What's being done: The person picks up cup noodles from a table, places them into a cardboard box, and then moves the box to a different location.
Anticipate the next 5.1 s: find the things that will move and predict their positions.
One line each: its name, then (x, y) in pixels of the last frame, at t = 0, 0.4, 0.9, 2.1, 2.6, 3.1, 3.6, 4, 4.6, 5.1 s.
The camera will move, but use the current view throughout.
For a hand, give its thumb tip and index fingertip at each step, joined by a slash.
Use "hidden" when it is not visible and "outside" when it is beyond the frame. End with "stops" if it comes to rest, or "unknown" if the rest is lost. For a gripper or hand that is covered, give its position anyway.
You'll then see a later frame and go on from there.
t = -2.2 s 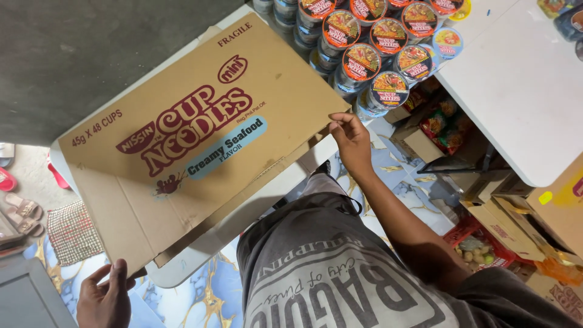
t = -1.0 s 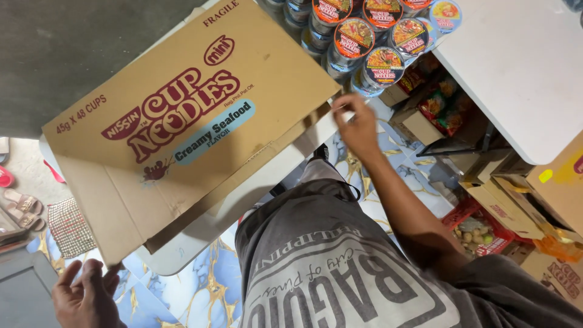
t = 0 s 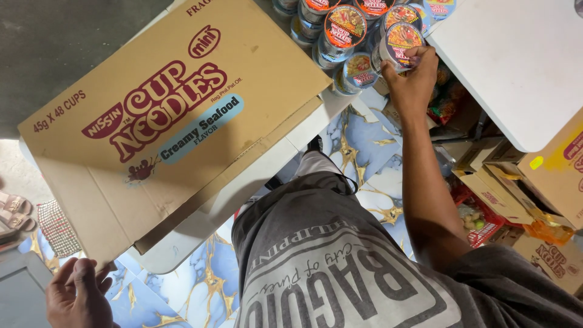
Creamy Seafood cardboard box: (169, 118) (174, 121) (176, 123) (189, 132) (181, 129) (149, 137) (188, 132) (224, 138) (221, 113) (248, 85)
noodle cup with dark purple lid: (402, 46) (404, 47) (402, 49) (339, 77) stops
left hand: (84, 265)/(77, 264) (86, 271)/(81, 269) (86, 274)/(84, 274) (135, 236)/(120, 250) (140, 219)/(141, 217) (104, 234)/(107, 232) (89, 224)/(89, 212) (102, 213)/(108, 202) (68, 179)/(79, 160) (77, 136)/(89, 114)
right hand: (385, 64)/(411, 55) (387, 66)/(412, 57) (383, 69)/(408, 60) (344, 94)/(364, 62) (301, 105)/(306, 91) (310, 105)/(315, 75) (369, 126)/(375, 97) (412, 151)/(416, 132) (434, 145)/(434, 145) (463, 153)/(464, 150)

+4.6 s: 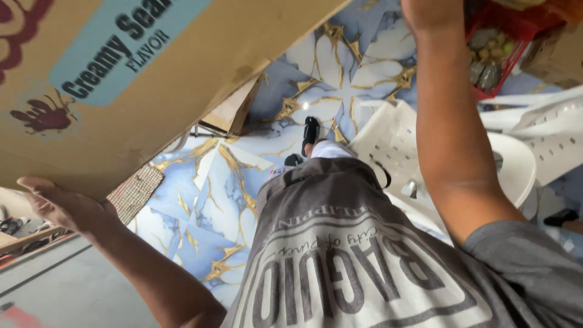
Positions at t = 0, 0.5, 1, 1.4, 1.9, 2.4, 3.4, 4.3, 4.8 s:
Creamy Seafood cardboard box: (109, 50) outside outside outside outside outside outside outside outside
left hand: (28, 192)/(38, 170) (6, 145)/(17, 118) (40, 83)/(29, 55) outside outside outside outside outside (397, 4)/(384, 3)
right hand: outside outside outside outside outside outside (548, 127)/(516, 141) outside outside

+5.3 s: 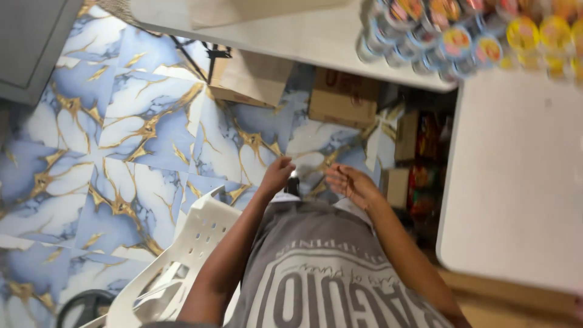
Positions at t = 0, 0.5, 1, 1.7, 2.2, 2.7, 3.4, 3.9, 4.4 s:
brown cardboard sheet: (255, 77) (255, 77) (255, 77) (255, 77) (255, 77) (261, 54) (276, 60) hidden hidden
Spicy Seafood cardboard box: (235, 95) (235, 95) (235, 95) (235, 95) (235, 95) (250, 66) (245, 50) (229, 40) (217, 43)
left hand: (293, 166)/(291, 160) (245, 147)/(243, 148) (237, 124)/(234, 127) (230, 95)/(229, 91) (252, 86)/(249, 84) (253, 85)/(243, 74) (246, 93)/(241, 95) (242, 84)/(238, 87) (240, 78)/(236, 80)
right hand: (345, 167)/(334, 167) (287, 106)/(280, 113) (266, 84)/(260, 91) (264, 82)/(266, 88) (297, 95)/(304, 100) (299, 85)/(309, 89) (323, 115)/(328, 107) unknown

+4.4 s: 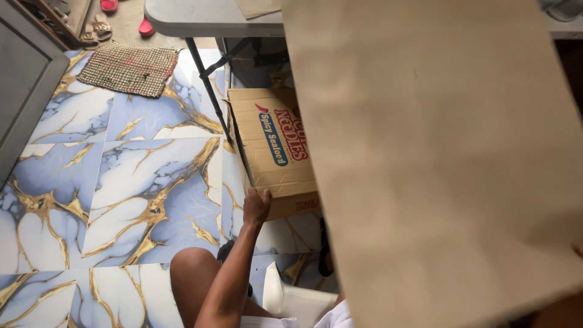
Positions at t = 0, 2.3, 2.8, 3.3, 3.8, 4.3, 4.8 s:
Spicy Seafood cardboard box: (278, 146) (338, 37) outside outside outside outside outside

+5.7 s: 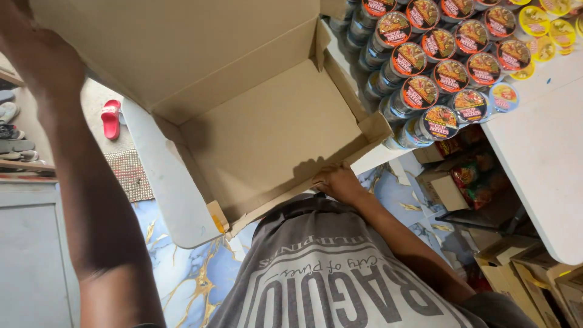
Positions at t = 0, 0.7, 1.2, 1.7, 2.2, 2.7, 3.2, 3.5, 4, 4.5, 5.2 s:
Spicy Seafood cardboard box: (269, 132) (266, 122) (281, 112) (275, 119) (255, 126) (264, 136) stops
noodle cup with orange-black lid: (419, 93) (419, 93) (419, 93) (419, 93) (419, 93) (454, 95) (447, 107) (447, 110) (466, 105) (389, 131) (251, 157)
noodle cup with orange-black lid: (450, 77) (450, 77) (450, 77) (450, 77) (450, 77) (475, 83) (463, 93) (475, 89) (489, 101) (427, 122) (289, 150)
left hand: (54, 29)/(39, 1) (154, 94)/(119, 60) (275, 177)/(263, 155) (286, 170)/(275, 150) (383, 144)/(386, 118) (434, 125)/(442, 104) (430, 138)/(429, 121) (431, 138)/(428, 123) (444, 139)/(445, 118) (381, 161)/(348, 131) (265, 172)/(237, 154)
right hand: (316, 188)/(315, 183) (316, 178)/(315, 171) (320, 183)/(319, 174) (313, 197)/(312, 189) (413, 146)/(410, 137) (488, 104)/(498, 81) (468, 110)/(480, 86) (477, 108)/(492, 84) (498, 124)/(515, 90) (440, 153)/(443, 113) (291, 170)/(290, 147)

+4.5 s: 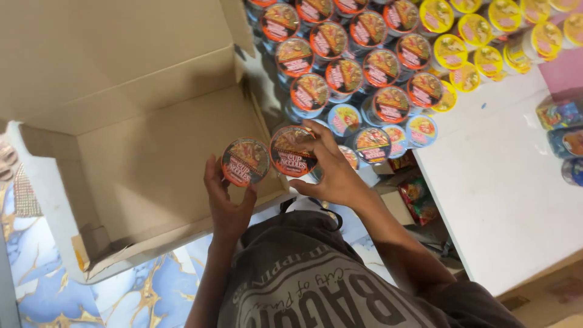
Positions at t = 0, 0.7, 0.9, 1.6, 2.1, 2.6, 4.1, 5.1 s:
noodle cup with orange-black lid: (245, 161) (136, 177) (137, 172) (125, 165) (94, 142) (88, 136) (83, 134) (96, 138)
noodle cup with orange-black lid: (293, 150) (181, 168) (176, 166) (178, 157) (151, 138) (144, 129) (133, 122) (151, 126)
left hand: (252, 188)/(213, 158) (159, 190)/(131, 171) (160, 182)/(134, 167) (148, 182)/(142, 169) (118, 156)/(115, 147) (113, 149)/(110, 140) (121, 157)/(107, 134) (133, 158)/(115, 134)
right hand: (293, 186)/(293, 146) (181, 189)/(178, 166) (177, 184)/(172, 164) (180, 178)/(172, 165) (157, 156)/(147, 144) (150, 146)/(139, 135) (146, 146)/(132, 127) (164, 136)/(157, 124)

